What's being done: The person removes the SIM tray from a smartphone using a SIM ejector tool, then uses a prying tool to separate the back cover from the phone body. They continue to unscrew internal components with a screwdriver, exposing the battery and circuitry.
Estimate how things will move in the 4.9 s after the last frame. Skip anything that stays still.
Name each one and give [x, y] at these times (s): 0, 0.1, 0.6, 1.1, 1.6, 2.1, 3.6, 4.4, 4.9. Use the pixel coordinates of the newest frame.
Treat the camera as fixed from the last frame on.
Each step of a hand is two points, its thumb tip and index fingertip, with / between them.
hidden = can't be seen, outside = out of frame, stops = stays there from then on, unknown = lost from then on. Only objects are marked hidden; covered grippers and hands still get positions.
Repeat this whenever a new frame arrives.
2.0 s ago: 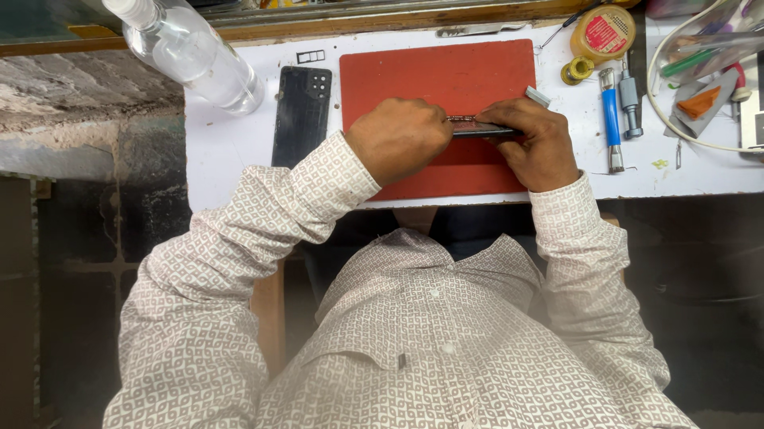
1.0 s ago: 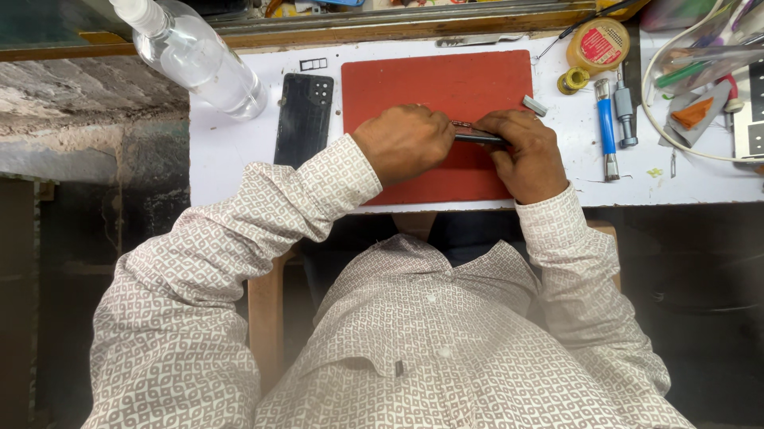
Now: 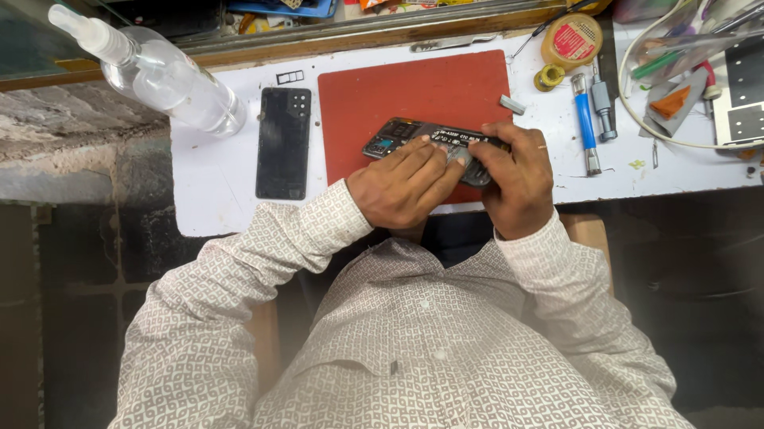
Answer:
opened black smartphone: [434, 148] [438, 149] [427, 157] [417, 155] [394, 160] [418, 144] [422, 149] stops
gray precision screwdriver: [602, 102] [602, 102] [602, 102] [602, 102] [602, 102] [602, 102] [611, 108] [625, 138] [522, 162]
left hand: [441, 178]/[454, 157] [441, 182]/[455, 162] [426, 190]/[432, 171] [410, 186]/[420, 167] [363, 165]/[361, 148] [397, 192]/[365, 108] [350, 167]/[317, 127] [331, 170]/[281, 146] [396, 186]/[375, 127]
right hand: [488, 166]/[478, 146] [490, 172]/[477, 151] [468, 184]/[453, 163] [449, 176]/[439, 165] [421, 190]/[405, 169] [469, 141]/[448, 128] [622, 124]/[626, 125] [626, 143]/[640, 138] [526, 168]/[529, 142]

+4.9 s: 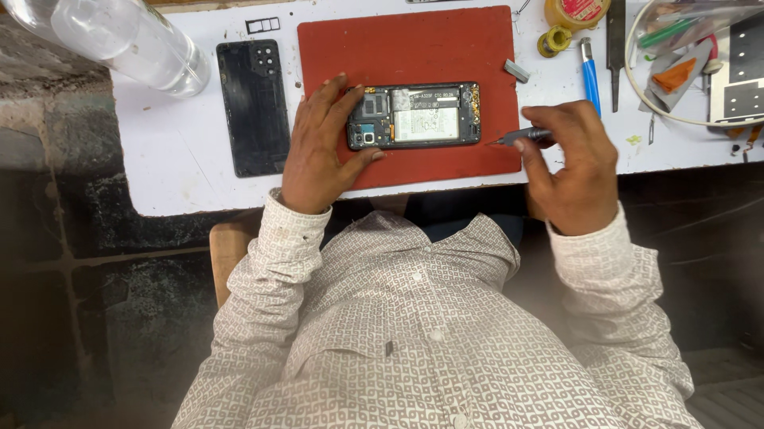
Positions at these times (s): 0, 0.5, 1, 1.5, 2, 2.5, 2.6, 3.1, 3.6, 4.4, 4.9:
gray precision screwdriver: [530, 137] [527, 136] [525, 133] [507, 124] [504, 126] [509, 126] [513, 123] [509, 123] [498, 128] [501, 130] [505, 128]
right hand: [524, 141]/[532, 114] [522, 141]/[533, 107] [519, 136]/[527, 101] [486, 130]/[518, 93] [478, 133]/[526, 110] [493, 135]/[538, 110] [498, 135]/[541, 109] [489, 131]/[530, 107] [492, 137]/[518, 112] [494, 142]/[526, 119] [491, 139]/[528, 113]

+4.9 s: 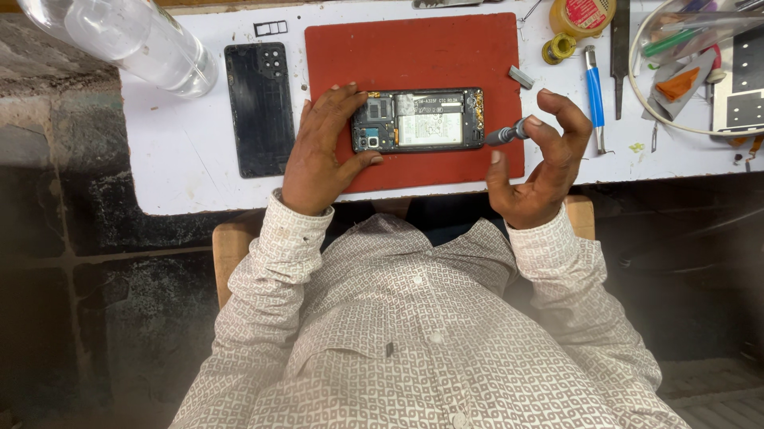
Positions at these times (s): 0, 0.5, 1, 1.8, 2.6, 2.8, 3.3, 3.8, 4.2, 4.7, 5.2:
gray precision screwdriver: [509, 133] [513, 136] [521, 135] [505, 128] [511, 137] [511, 136] [504, 140] [508, 138] [513, 152] [535, 150] [545, 153]
left hand: [381, 163]/[363, 97] [445, 167]/[437, 119] [458, 168]/[455, 138] [390, 202]/[358, 100] [377, 175]/[362, 102] [376, 174]/[361, 101] [377, 173]/[359, 99] [375, 173]/[359, 100] [398, 170]/[386, 121] [471, 157]/[466, 153] [466, 150]/[468, 146]
right hand: [494, 144]/[532, 119] [503, 145]/[541, 120] [508, 143]/[551, 119] [498, 140]/[525, 111] [493, 143]/[525, 117] [491, 147]/[515, 124] [493, 148]/[497, 131] [496, 148]/[499, 129] [507, 159]/[501, 149] [530, 159]/[532, 147] [537, 160]/[546, 147]

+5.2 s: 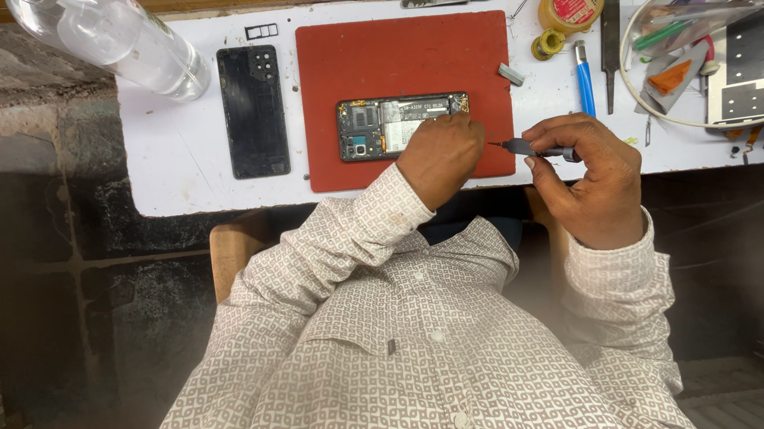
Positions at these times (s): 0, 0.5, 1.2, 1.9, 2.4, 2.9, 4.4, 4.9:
gray precision screwdriver: [537, 149] [536, 149] [536, 130] [538, 124] [524, 114] [523, 114] [507, 105] [499, 108]
left hand: [462, 149]/[463, 145] [463, 143]/[464, 134] [350, 46]/[345, 47] [333, 53]/[331, 57] [368, 179]/[343, 111] [371, 176]/[347, 113] stops
right hand: [530, 156]/[538, 143] [527, 154]/[537, 142] [524, 141]/[548, 113] [523, 134]/[566, 100] [510, 118]/[557, 98] [507, 120]/[552, 100] [477, 119]/[528, 86] [488, 125]/[523, 91]

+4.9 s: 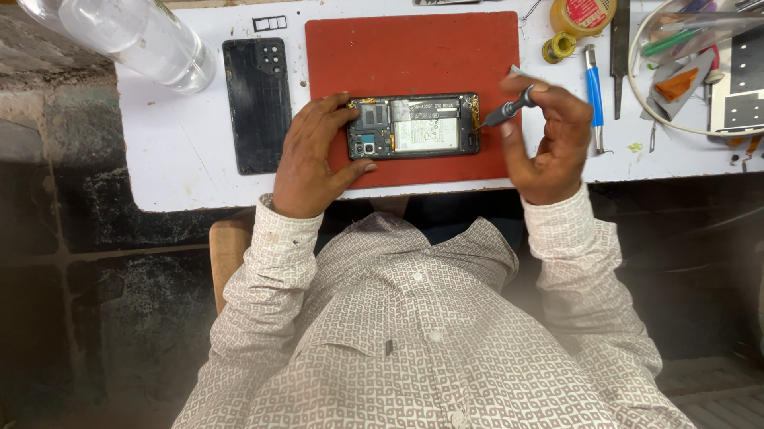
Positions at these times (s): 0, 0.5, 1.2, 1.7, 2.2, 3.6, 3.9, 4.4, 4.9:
gray precision screwdriver: [507, 110] [507, 104] [508, 108] [511, 109] [507, 115] [555, 115] [556, 117] [559, 118] [549, 112]
right hand: [495, 126]/[534, 94] [496, 119]/[536, 78] [486, 127]/[535, 96] [483, 124]/[534, 92] [493, 125]/[533, 100] [537, 121]/[605, 104] [537, 122]/[607, 106] [537, 126]/[603, 109] [528, 118]/[594, 99]

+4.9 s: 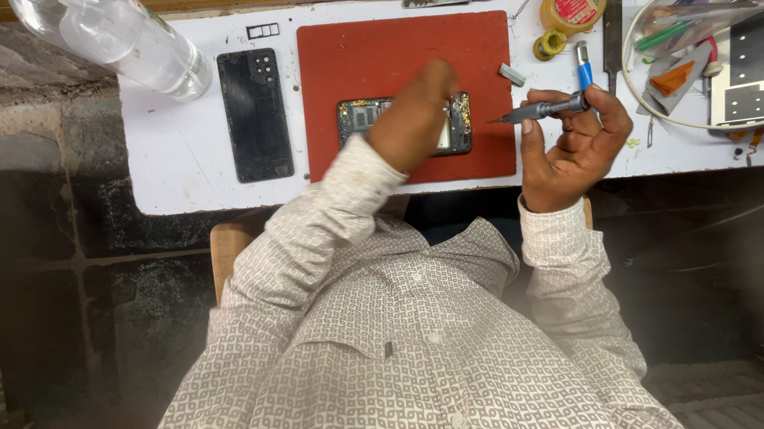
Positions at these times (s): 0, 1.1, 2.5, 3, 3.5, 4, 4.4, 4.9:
gray precision screwdriver: [542, 110] [503, 93] [499, 91] [501, 92] [501, 95] [503, 89] [495, 98] [521, 102]
left hand: [437, 92]/[453, 81] [321, 41]/[320, 20] [333, 142]/[314, 108] [352, 145]/[342, 113] [373, 152]/[353, 102] [373, 152]/[355, 104] [371, 150]/[353, 104] [465, 131]/[458, 104]
right hand: [522, 116]/[586, 96] [479, 108]/[532, 75] [501, 105]/[520, 74] [501, 104]/[519, 76] [492, 106]/[521, 76] [487, 101]/[522, 64] [486, 109]/[517, 75] [503, 116]/[560, 87]

